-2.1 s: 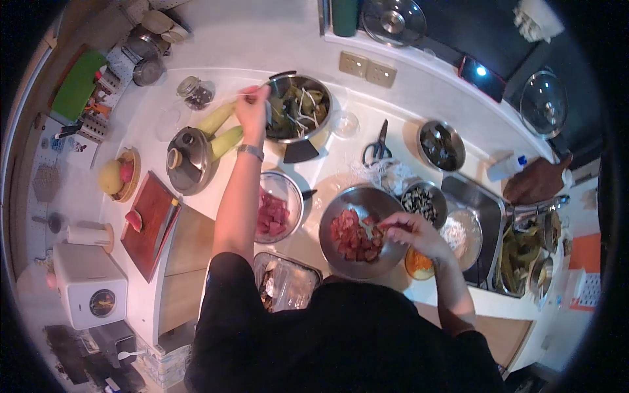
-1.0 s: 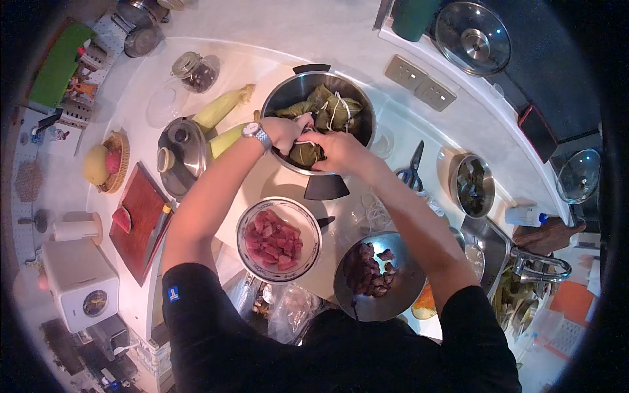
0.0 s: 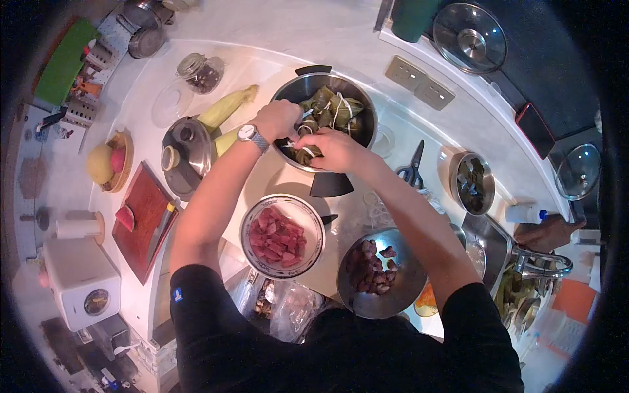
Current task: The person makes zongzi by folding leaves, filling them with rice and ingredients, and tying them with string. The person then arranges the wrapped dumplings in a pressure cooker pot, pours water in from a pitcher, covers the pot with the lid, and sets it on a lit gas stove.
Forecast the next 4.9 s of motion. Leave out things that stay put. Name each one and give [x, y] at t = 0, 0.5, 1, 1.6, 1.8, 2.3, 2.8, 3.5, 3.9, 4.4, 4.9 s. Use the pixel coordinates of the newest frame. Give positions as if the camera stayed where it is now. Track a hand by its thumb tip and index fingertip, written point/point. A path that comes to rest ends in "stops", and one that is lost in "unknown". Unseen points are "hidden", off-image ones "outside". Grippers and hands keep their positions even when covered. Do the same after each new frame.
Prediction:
leaf-wrapped zongzi tied with white string: [306, 152] [313, 150] [309, 148] [312, 143] [305, 144] [306, 138] [301, 138] [294, 139] stops
left hand: [292, 140]/[291, 124] [289, 127]/[287, 128] [300, 155]/[302, 135] [307, 138]/[312, 121] [301, 149]/[304, 130] [306, 147]/[306, 129] [321, 156]/[321, 135] [258, 144]/[211, 135] [285, 139]/[273, 126] [284, 126]/[271, 116] [279, 101]/[273, 104]
right hand: [312, 162]/[303, 146] [325, 155]/[313, 138] [307, 148]/[312, 139] [324, 136]/[328, 124] [315, 150]/[317, 141] [314, 159]/[321, 157] [372, 201]/[376, 194] [437, 235]/[455, 211] [362, 205]/[386, 176] [346, 162]/[366, 138] [388, 148]/[397, 121]

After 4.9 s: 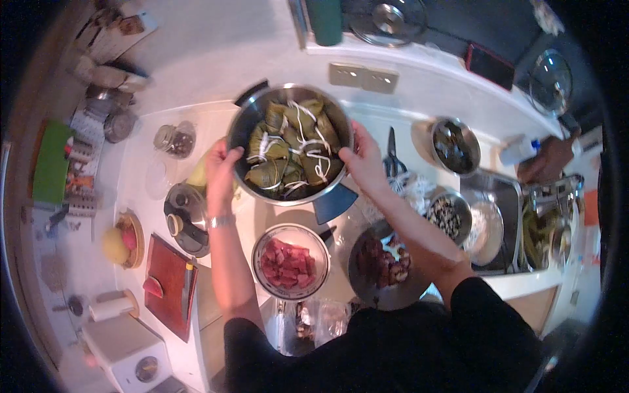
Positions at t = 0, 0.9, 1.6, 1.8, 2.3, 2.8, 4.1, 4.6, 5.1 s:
steel pressure cooker pot with black handles: [290, 144] [552, 341] [568, 328] [570, 317] [577, 293] stops
translucent plastic pitcher with white lid: [590, 244] [590, 244] [590, 244] [590, 244] [590, 244] [590, 244] hidden [575, 323] [576, 319]
left hand: [240, 149]/[235, 154] [562, 333]/[561, 334] [576, 314]/[576, 313] [576, 305]/[576, 304] [579, 288]/[578, 287] [579, 289]/[578, 284] unknown
right hand: [343, 152]/[344, 125] [552, 356]/[559, 345] [563, 344]/[566, 340] [565, 332]/[567, 329] [576, 304]/[578, 300] [596, 255]/[593, 255] unknown

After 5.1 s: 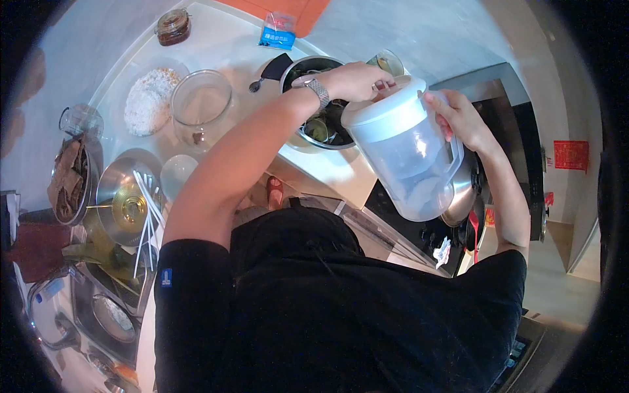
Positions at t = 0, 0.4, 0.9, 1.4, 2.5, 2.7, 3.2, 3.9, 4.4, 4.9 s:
translucent plastic pitcher with white lid: [401, 149] [399, 144] [399, 141] [401, 139] [403, 137] [401, 125] [402, 102] [390, 100] [399, 109] [416, 103]
left hand: [374, 93]/[392, 88] [367, 86]/[387, 81] [331, 81]/[338, 66] [313, 90]/[323, 81] [311, 94]/[322, 86] [310, 94]/[322, 84] [305, 93]/[317, 77] [314, 87]/[310, 91] [318, 105]/[316, 80] [323, 128]/[314, 80]
right hand: [426, 93]/[437, 118] [421, 83]/[434, 108] [418, 80]/[433, 104] [413, 75]/[430, 98] [411, 69]/[426, 86] [406, 59]/[424, 78] [394, 36]/[413, 54] [372, 47]/[391, 59] [380, 61]/[404, 73] [395, 50]/[415, 60]

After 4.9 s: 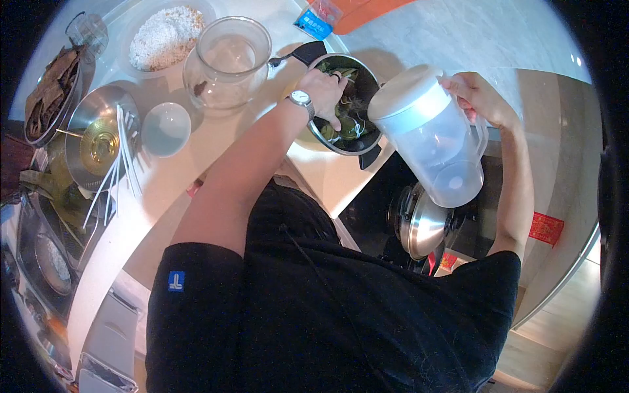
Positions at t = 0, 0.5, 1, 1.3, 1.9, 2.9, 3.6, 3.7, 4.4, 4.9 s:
translucent plastic pitcher with white lid: [427, 136] [418, 127] [419, 140] [427, 132] [410, 127] [432, 141] [459, 143] [462, 144] [515, 144] outside
left hand: [335, 126]/[343, 78] [335, 127]/[340, 80] [329, 137]/[343, 82] [315, 131]/[343, 83] [322, 126]/[342, 82] [325, 121]/[339, 84] [348, 117]/[355, 84] [346, 130]/[352, 93] [348, 129]/[360, 92] [348, 127]/[357, 89]
right hand: [442, 82]/[452, 98] [445, 67]/[455, 85] [434, 89]/[446, 103] [440, 92]/[452, 106] [429, 79]/[445, 95] [446, 91]/[459, 105] [492, 128]/[483, 137] [502, 139]/[491, 143] [543, 156]/[533, 150] outside

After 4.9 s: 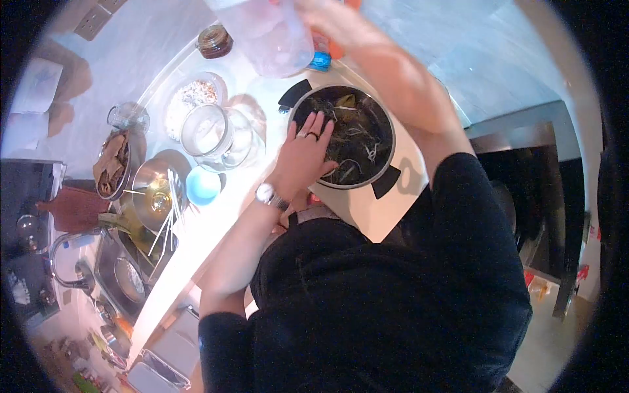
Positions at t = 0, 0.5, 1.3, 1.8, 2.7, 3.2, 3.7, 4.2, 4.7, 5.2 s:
translucent plastic pitcher with white lid: [270, 31] [239, 39] [204, 61] [203, 39] [334, 223] [317, 216] [307, 209] [307, 191] [334, 180] [410, 156]
left hand: [334, 163]/[331, 123] [301, 167]/[300, 143] [214, 274]/[208, 262] [203, 263]/[198, 254] [237, 228]/[234, 220] [241, 227]/[233, 217] [239, 224]/[235, 218] [240, 225]/[235, 217] [299, 174]/[301, 173] [310, 146]/[311, 145]
right hand: outside [267, 29]/[271, 33] [273, 93]/[282, 76] outside [335, 126]/[371, 111] [295, 120]/[336, 96] [264, 115]/[304, 80] [242, 94]/[284, 48] [287, 69]/[330, 45] [420, 63]/[444, 73]

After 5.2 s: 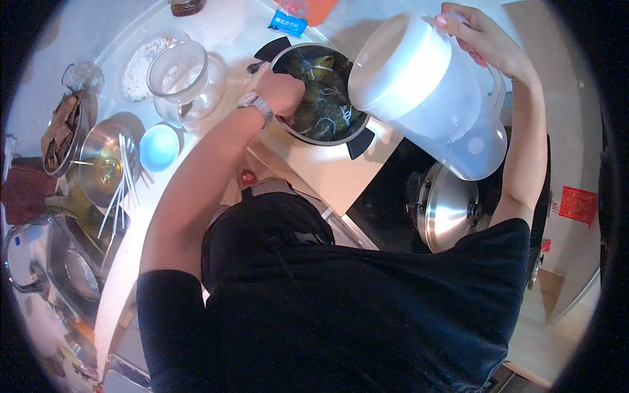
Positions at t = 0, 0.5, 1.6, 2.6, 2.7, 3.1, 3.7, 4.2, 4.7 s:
translucent plastic pitcher with white lid: [429, 94] [431, 83] outside [214, 1] [214, 1] [214, 1] [214, 1] hidden hidden
left hand: [287, 99]/[288, 100] [299, 109]/[298, 108] [329, 111]/[328, 100] [69, 321]/[73, 322] [77, 342]/[83, 341] [92, 368]/[85, 373] unknown
right hand: [437, 22]/[451, 37] [448, 26]/[442, 25] unknown

